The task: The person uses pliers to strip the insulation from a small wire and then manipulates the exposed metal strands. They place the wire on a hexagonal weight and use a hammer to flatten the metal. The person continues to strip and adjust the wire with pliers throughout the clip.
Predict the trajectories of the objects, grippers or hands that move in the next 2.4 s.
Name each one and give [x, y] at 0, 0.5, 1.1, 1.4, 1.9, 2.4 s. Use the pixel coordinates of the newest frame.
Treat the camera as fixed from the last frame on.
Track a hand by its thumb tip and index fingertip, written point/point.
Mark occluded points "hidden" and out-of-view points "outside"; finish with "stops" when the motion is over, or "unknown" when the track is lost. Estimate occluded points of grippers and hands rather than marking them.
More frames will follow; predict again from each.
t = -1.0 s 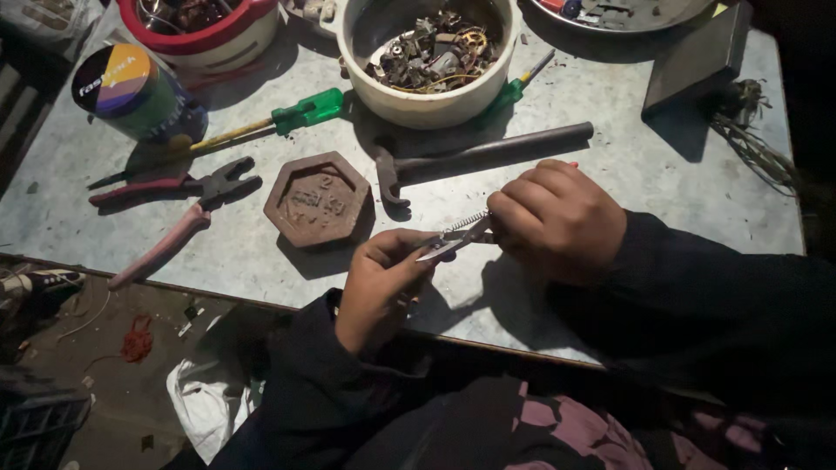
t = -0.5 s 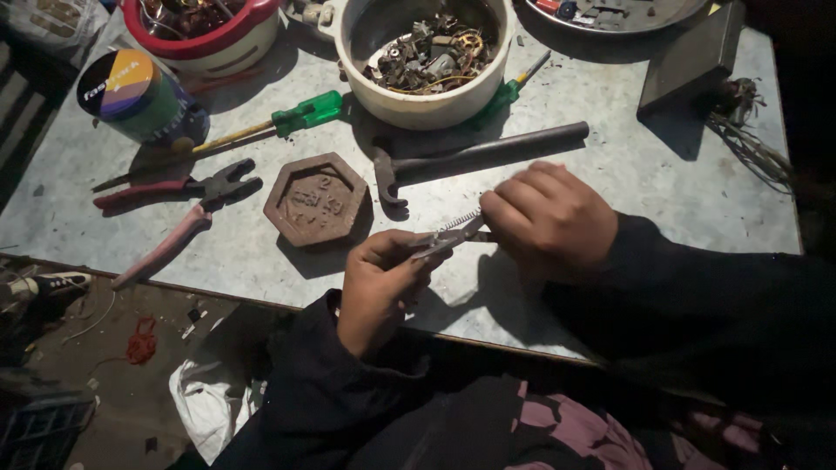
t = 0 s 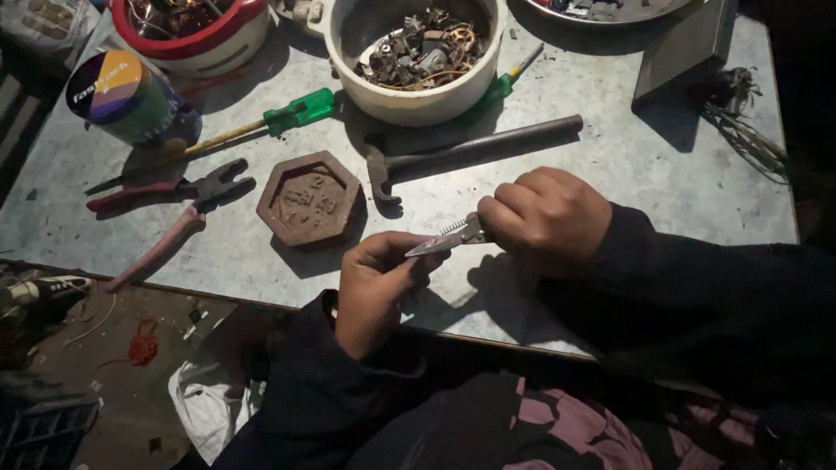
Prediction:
small metal wire piece: [421, 244] [428, 241] [441, 247] [443, 245] [419, 244] hidden
left hand: [433, 258]/[435, 243] [422, 249]/[427, 242] [430, 251]/[437, 242] [438, 250]/[435, 239] [408, 242]/[411, 238] [320, 190]/[300, 187]
right hand: [497, 223]/[499, 211] [478, 246]/[486, 198] [483, 236]/[481, 201] [485, 236]/[483, 201] [482, 240]/[492, 185] [476, 264]/[460, 222]

